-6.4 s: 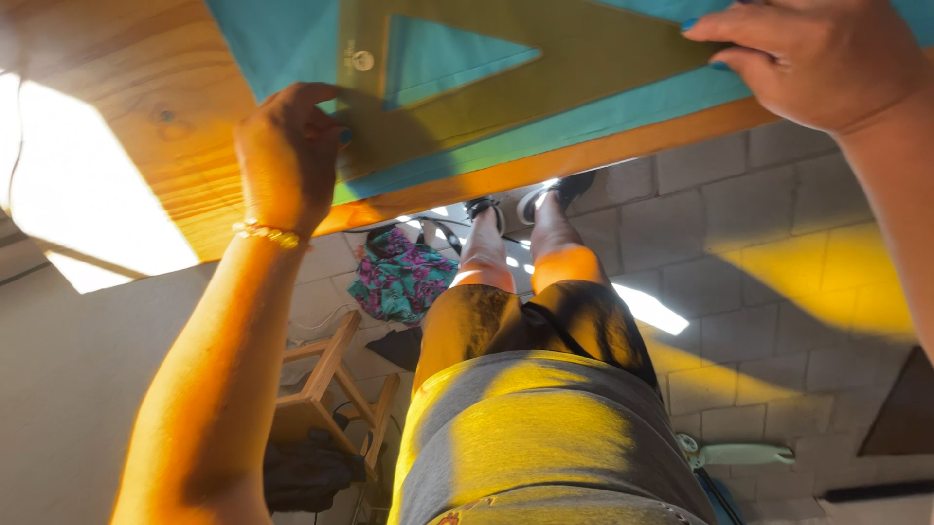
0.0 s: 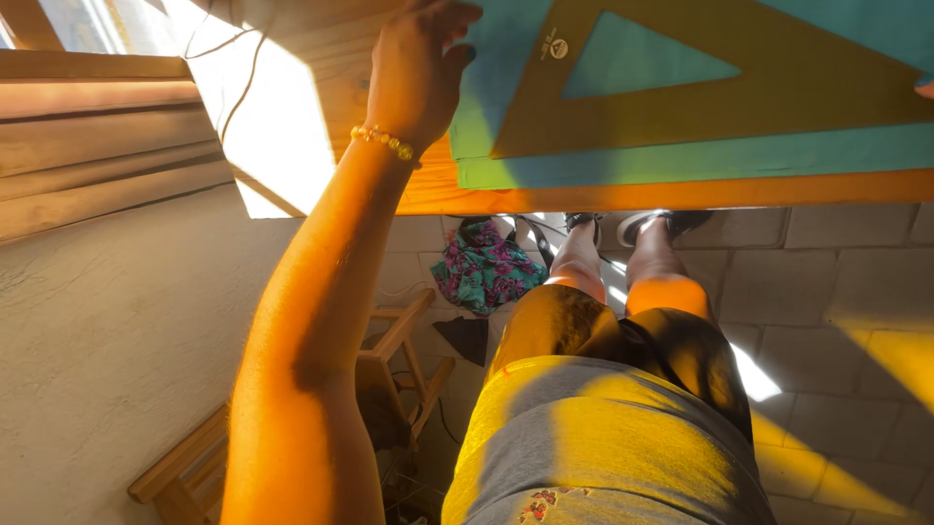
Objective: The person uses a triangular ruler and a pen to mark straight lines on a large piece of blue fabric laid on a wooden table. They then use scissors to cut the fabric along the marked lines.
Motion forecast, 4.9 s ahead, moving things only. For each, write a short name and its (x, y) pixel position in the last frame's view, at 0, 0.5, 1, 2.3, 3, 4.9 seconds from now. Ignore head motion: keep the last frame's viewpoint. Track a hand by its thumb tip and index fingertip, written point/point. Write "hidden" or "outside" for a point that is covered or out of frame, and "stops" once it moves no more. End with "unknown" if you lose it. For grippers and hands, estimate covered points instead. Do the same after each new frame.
blue and silver pen: hidden hidden hidden outside outside (821, 245)
left hand: (464, 52)/(478, 16) (460, 118)/(478, 90) (533, 140)/(556, 132) (533, 137)/(555, 124) (525, 139)/(553, 128) (519, 148)/(544, 135)

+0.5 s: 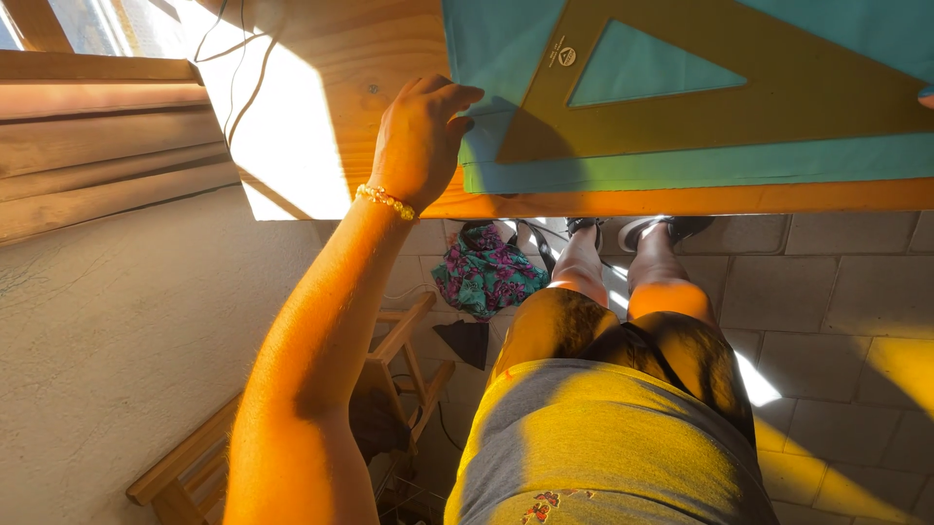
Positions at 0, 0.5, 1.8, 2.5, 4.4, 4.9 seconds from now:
blue and silver pen: hidden hidden outside outside (813, 252) (537, 210)
left hand: (461, 124)/(479, 96) (533, 146)/(555, 139) (533, 143)/(554, 131) (525, 145)/(552, 135) (519, 153)/(544, 142) (515, 145)/(536, 140)

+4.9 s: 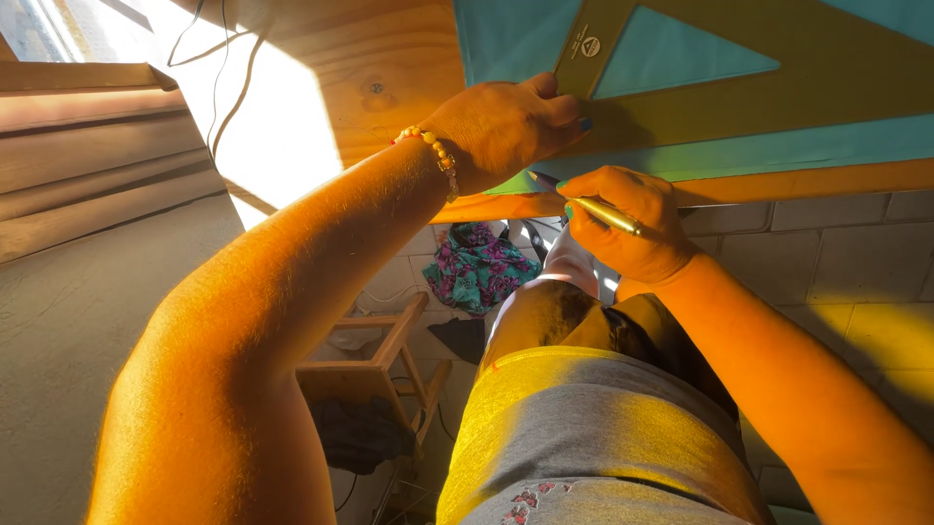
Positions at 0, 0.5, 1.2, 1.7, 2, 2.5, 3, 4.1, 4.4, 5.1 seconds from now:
olive triangular ruler: (788, 70) (788, 70) (788, 70) (788, 70) (788, 70) (788, 70) (799, 67) outside (598, 39) (564, 80)
blue and silver pen: (587, 204) (586, 197) (641, 194) (880, 171) outside outside outside outside (628, 31) (570, 111)
left hand: (554, 136)/(577, 130) (551, 140)/(579, 128) (557, 133)/(584, 129) (573, 142)/(600, 128) (539, 146)/(587, 126) (538, 143)/(586, 128) (549, 144)/(591, 122) (640, 252)/(612, 187) (678, 225)/(608, 167) (686, 213)/(608, 167)
right hand: (580, 199)/(571, 189) (567, 192)/(560, 183) (630, 193)/(623, 184) (859, 171)/(850, 154) outside outside outside outside (584, 72)/(583, 78) (544, 124)/(538, 146)

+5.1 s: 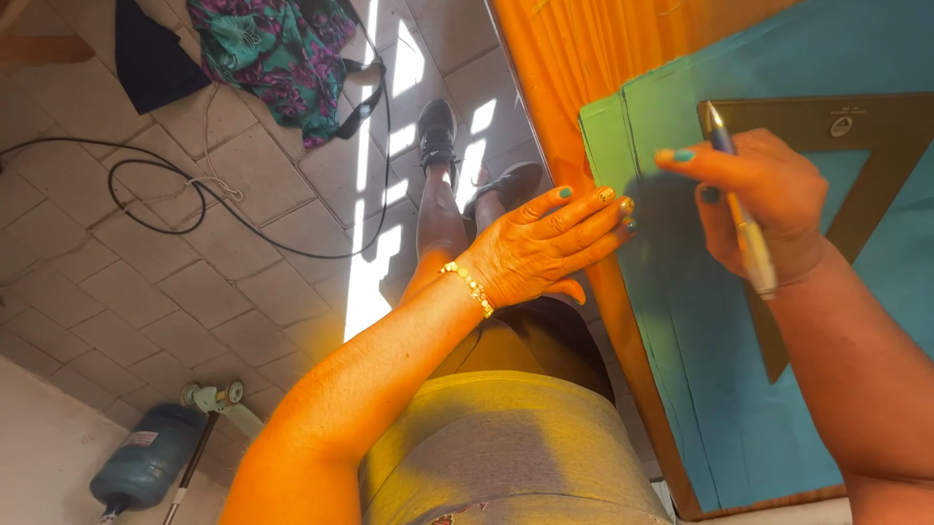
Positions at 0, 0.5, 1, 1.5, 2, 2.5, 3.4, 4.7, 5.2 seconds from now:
olive triangular ruler: (839, 219) (881, 193) (881, 193) (881, 193) (881, 193) (881, 193) (830, 300) (863, 268) outside
blue and silver pen: (740, 201) (719, 221) (763, 120) (754, 143) (754, 139) (748, 124) (895, 322) (900, 323) (843, 397)
long blue fabric strip: (700, 321) (700, 321) (700, 321) (700, 321) (700, 321) (700, 321) (700, 321) (769, 371) (777, 366)
left hand: (578, 294)/(627, 228) (583, 292)/(627, 231) (592, 296)/(625, 234) (598, 303)/(628, 243) (596, 299)/(629, 243) (596, 293)/(628, 241) (618, 294)/(651, 237) (708, 111)/(764, 87) (724, 106)/(727, 112)
right hand: (711, 170)/(671, 165) (708, 175)/(682, 181) (670, 134)/(657, 130) (664, 151)/(658, 158) (663, 145)/(661, 146) (656, 131)/(651, 121) (787, 307)/outside (830, 305)/outside (864, 369)/(870, 363)

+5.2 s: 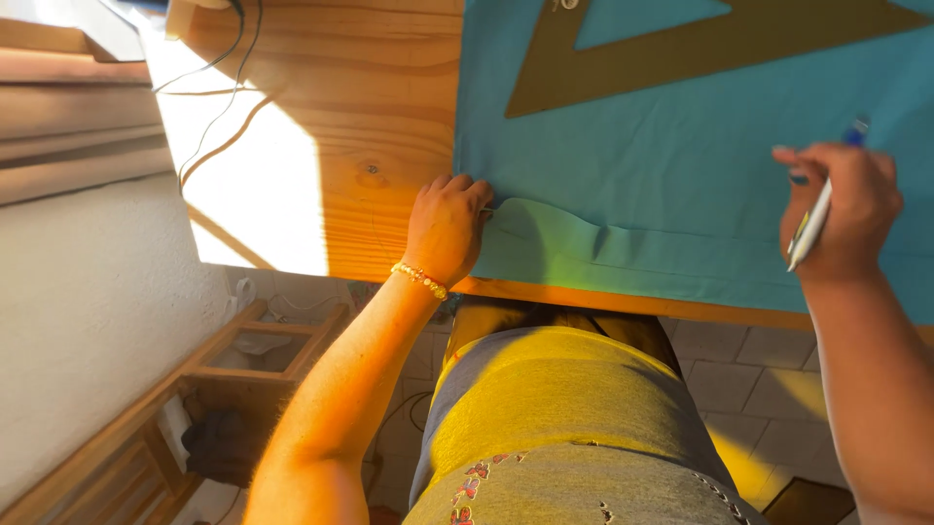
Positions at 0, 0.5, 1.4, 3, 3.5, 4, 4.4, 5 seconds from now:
blue and silver pen: (823, 198) outside outside hidden hidden outside (692, 19) (687, 13)
long blue fabric strip: (700, 255) (738, 266) (772, 261) (855, 169) (787, 94) (716, 72) (689, 70) (769, 75)
left hand: (477, 210)/(480, 211) (475, 246)/(476, 237) (469, 230)/(458, 224) (454, 171)/(446, 171) (398, 113)/(383, 97) (421, 106)/(382, 82) (431, 104)/(387, 76) (424, 102)/(371, 76)
right hand: (814, 161)/(805, 157) outside outside unknown

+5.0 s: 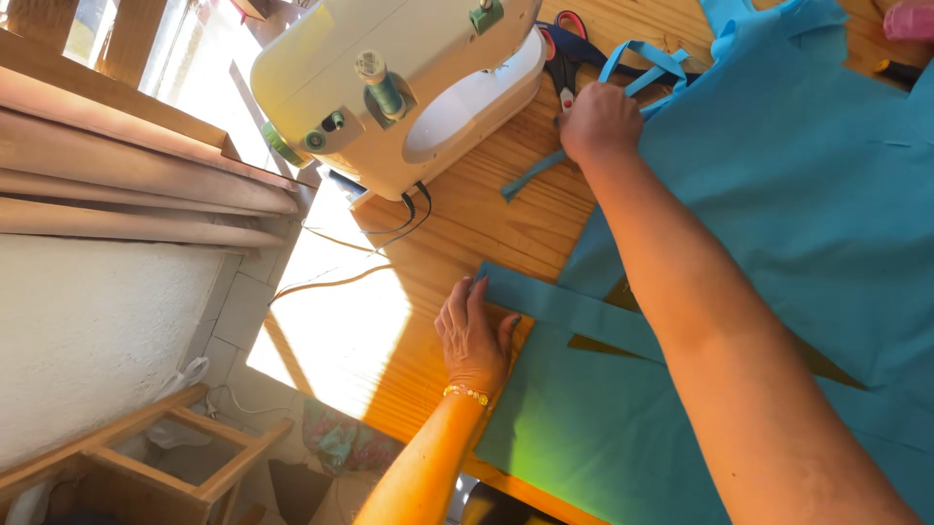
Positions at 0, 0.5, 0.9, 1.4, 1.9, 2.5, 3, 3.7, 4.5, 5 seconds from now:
red and black scissors: (566, 80) (637, 18) (923, 162) outside outside outside outside outside outside outside
left hand: (516, 313)/(483, 280) (517, 317)/(480, 281) (542, 379)/(478, 314) outside outside outside outside outside outside outside
right hand: (565, 117)/(585, 121) (644, 22)/(639, 32) outside/(927, 283) outside outside outside outside outside outside outside

